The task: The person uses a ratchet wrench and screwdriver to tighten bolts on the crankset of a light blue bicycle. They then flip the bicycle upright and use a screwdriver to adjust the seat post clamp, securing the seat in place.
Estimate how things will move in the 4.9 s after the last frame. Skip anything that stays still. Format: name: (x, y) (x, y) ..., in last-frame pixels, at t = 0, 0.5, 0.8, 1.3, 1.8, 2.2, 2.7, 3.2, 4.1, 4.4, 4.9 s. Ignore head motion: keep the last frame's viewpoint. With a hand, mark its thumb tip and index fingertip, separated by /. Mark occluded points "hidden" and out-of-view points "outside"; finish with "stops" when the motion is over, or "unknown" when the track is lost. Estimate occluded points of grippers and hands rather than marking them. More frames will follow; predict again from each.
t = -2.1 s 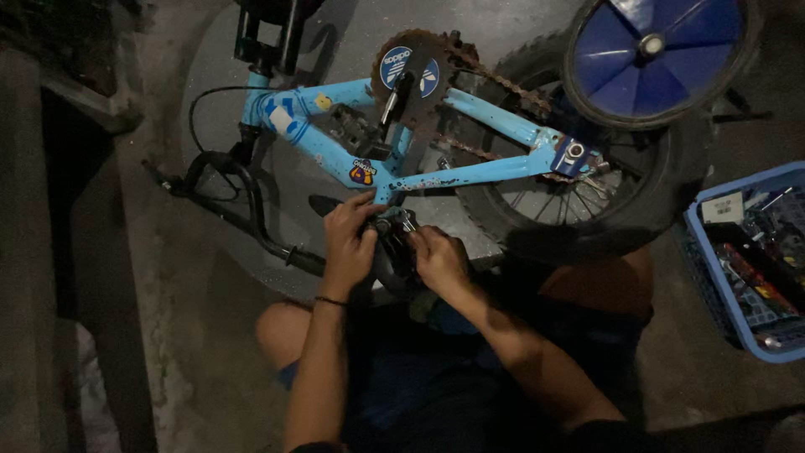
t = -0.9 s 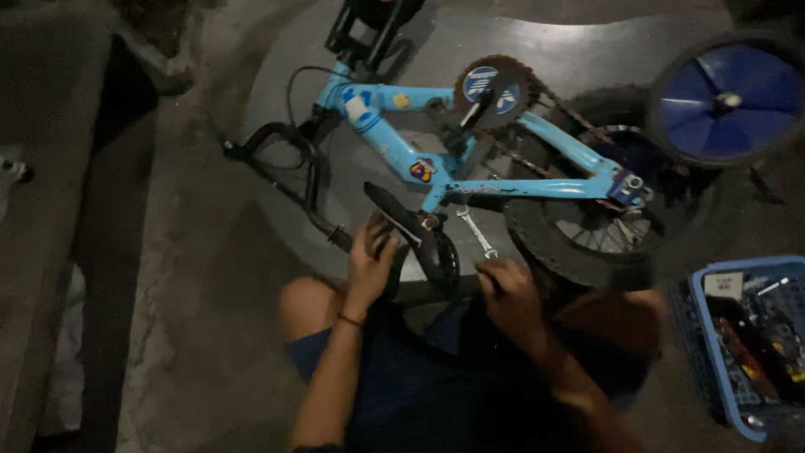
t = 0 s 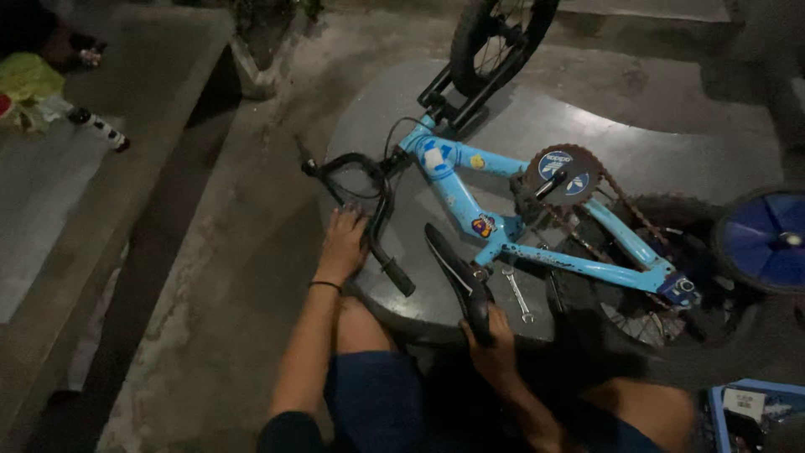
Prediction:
light blue child's bicycle: (516, 214) (534, 201) (574, 158) (651, 114) (631, 38) (621, 2) outside outside outside outside (672, 16)
left hand: (364, 241)/(366, 216) (340, 211)/(337, 204) (348, 163)/(344, 152) outside outside outside outside outside outside outside outside
right hand: (463, 323)/(474, 310) (521, 311)/(533, 302) (632, 241)/(651, 250) outside outside outside/(761, 3) outside/(756, 13) (776, 10)/(788, 1) outside (743, 43)/(753, 30) (760, 135)/(766, 132)

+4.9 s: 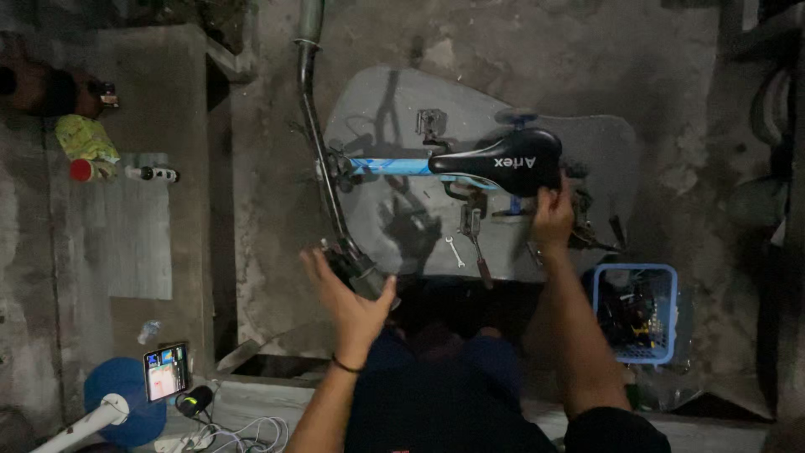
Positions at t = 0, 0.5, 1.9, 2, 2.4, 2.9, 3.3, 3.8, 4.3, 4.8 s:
light blue child's bicycle: (447, 167) (464, 184) stops
orange-handled pliers: (594, 230) (594, 230) (594, 230) (594, 230) (594, 230) (594, 230) (594, 230) (594, 230) (611, 233) (602, 242)
crumpled green rag: (601, 207) (601, 207) (601, 207) (601, 207) (601, 207) (601, 207) (601, 207) (608, 204) (565, 261) (443, 224)
left hand: (395, 277)/(319, 243) (357, 275)/(311, 217) (452, 276)/(454, 267) (442, 264)/(443, 256) (449, 251)/(449, 239) (465, 254)/(463, 236) (501, 251)/(504, 239) (597, 217)/(612, 205) (542, 255)/(551, 251) (434, 223)/(430, 213)
right hand: (543, 191)/(562, 173) (473, 215)/(486, 201) (526, 272)/(529, 263) (522, 259)/(523, 250) (504, 254)/(502, 246) (519, 254)/(521, 249) (619, 230)/(625, 224) (638, 224)/(649, 218) (622, 224)/(634, 216) (600, 233)/(617, 219)

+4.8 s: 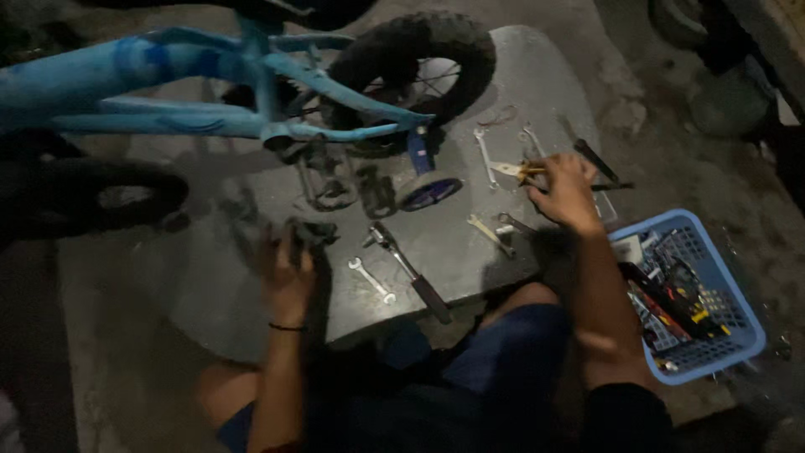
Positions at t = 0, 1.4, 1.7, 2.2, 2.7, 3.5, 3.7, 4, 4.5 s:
orange-handled pliers: (528, 172) (267, 276) (281, 275) (281, 285) stops
crumpled green rag: (311, 233) (323, 221) stops
long steel combination wrench: (519, 225) (519, 225) (519, 225) (542, 206) (393, 261) (366, 263) (351, 268) (309, 279) (293, 286)
small chrome socket: (504, 229) (504, 229) (504, 229) (504, 229) (512, 226) (523, 220) (510, 220) (458, 254) (443, 246)
left hand: (306, 244)/(290, 227) (279, 270)/(262, 264) (290, 268)/(276, 259) (363, 270)/(358, 252) (403, 280)/(406, 258) (388, 271)/(392, 258) (374, 276)/(370, 263) (325, 289)/(312, 282) (327, 285)/(319, 274)
right hand: (530, 190)/(538, 163) (540, 211)/(544, 202) (544, 242)/(551, 222) (535, 215)/(539, 201) (462, 247)/(464, 237) (518, 221)/(524, 210) (509, 231)/(510, 215) (463, 266)/(457, 248) (460, 260)/(456, 244)

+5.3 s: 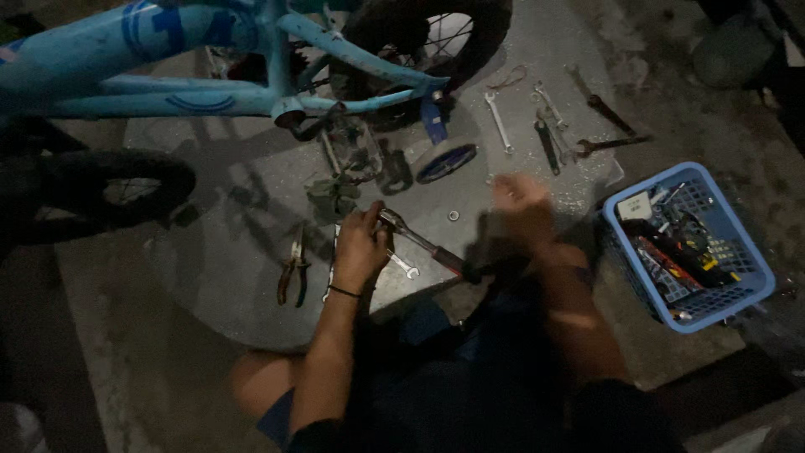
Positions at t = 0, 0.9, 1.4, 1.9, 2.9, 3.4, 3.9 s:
dull gray open-end wrench: (558, 136) (491, 175) (381, 240) (354, 246) (359, 263) stops
left hand: (381, 231)/(379, 203) (422, 240)/(418, 218) (381, 243)/(382, 251) (351, 254)/(346, 251) (423, 241)/(422, 226) (409, 241)/(409, 235) (371, 256)/(366, 245)
right hand: (497, 184)/(500, 178) (512, 184)/(506, 180) (489, 185)/(491, 181) (541, 108)/(545, 91) (479, 196)/(481, 182) (446, 247)/(440, 243) (513, 214)/(506, 205)

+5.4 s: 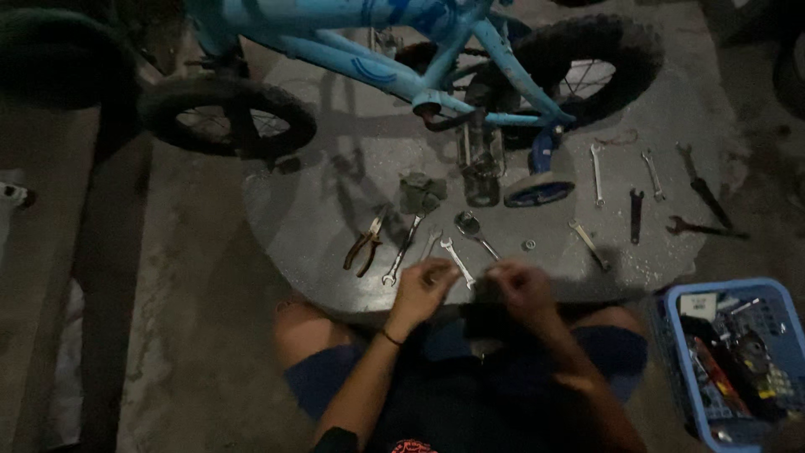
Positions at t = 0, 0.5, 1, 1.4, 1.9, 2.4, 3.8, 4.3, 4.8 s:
ratchet wrench with red and black handle: (488, 248) (488, 248) (488, 248) (488, 248) (503, 258) (503, 257) (519, 273) (500, 276) (706, 296)
orange-handled pliers: (367, 244) (367, 244) (370, 240) (373, 237) (376, 234) (396, 233) (391, 249) stops
chrome ratchet socket: hidden hidden hidden hidden hidden hidden (491, 275) (477, 281) (669, 276)
left hand: (450, 266)/(448, 259) (366, 132)/(363, 122) (397, 198)/(390, 189) (388, 209)/(380, 199) (388, 249)/(368, 231) (421, 245)/(409, 228) (492, 287)/(495, 260) (473, 304)/(471, 284) (498, 346)/(500, 338)
right hand: (499, 272)/(499, 265) (615, 94)/(616, 92) (594, 202)/(600, 199) (599, 200)/(604, 195) (511, 271)/(506, 255) (508, 268)/(513, 258) (510, 281)/(517, 267) (507, 295)/(512, 267) (685, 294)/(722, 280)

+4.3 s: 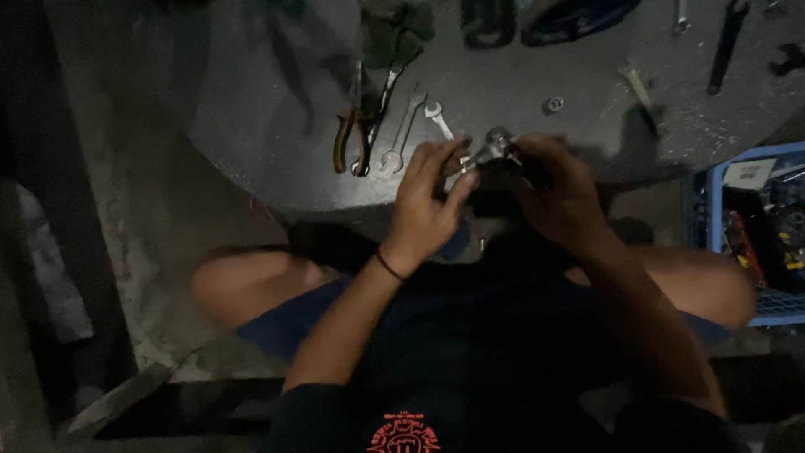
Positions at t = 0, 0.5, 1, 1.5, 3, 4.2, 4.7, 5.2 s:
ratchet wrench with red and black handle: (506, 154) outside outside outside (470, 81) (483, 100) (483, 101) (493, 93)
small chrome socket: (482, 244) (482, 244) (482, 244) (482, 244) (482, 244) (482, 244) (243, 111) (345, 108)
chrome ratchet socket: (473, 160) (782, 141) outside outside (443, 78) (262, 124) (258, 126) (253, 127)
left hand: (468, 190)/(465, 165) (502, 218)/(504, 210) (549, 260)/(557, 250) (570, 107)/(572, 89) (429, 105)/(422, 71) (277, 133)/(269, 123) (270, 103)/(252, 114) (322, 110)/(330, 85)
right hand: (513, 178)/(524, 141) (775, 170)/outside outside (790, 80)/outside (475, 84)/(490, 53) (487, 89)/(503, 59) stops

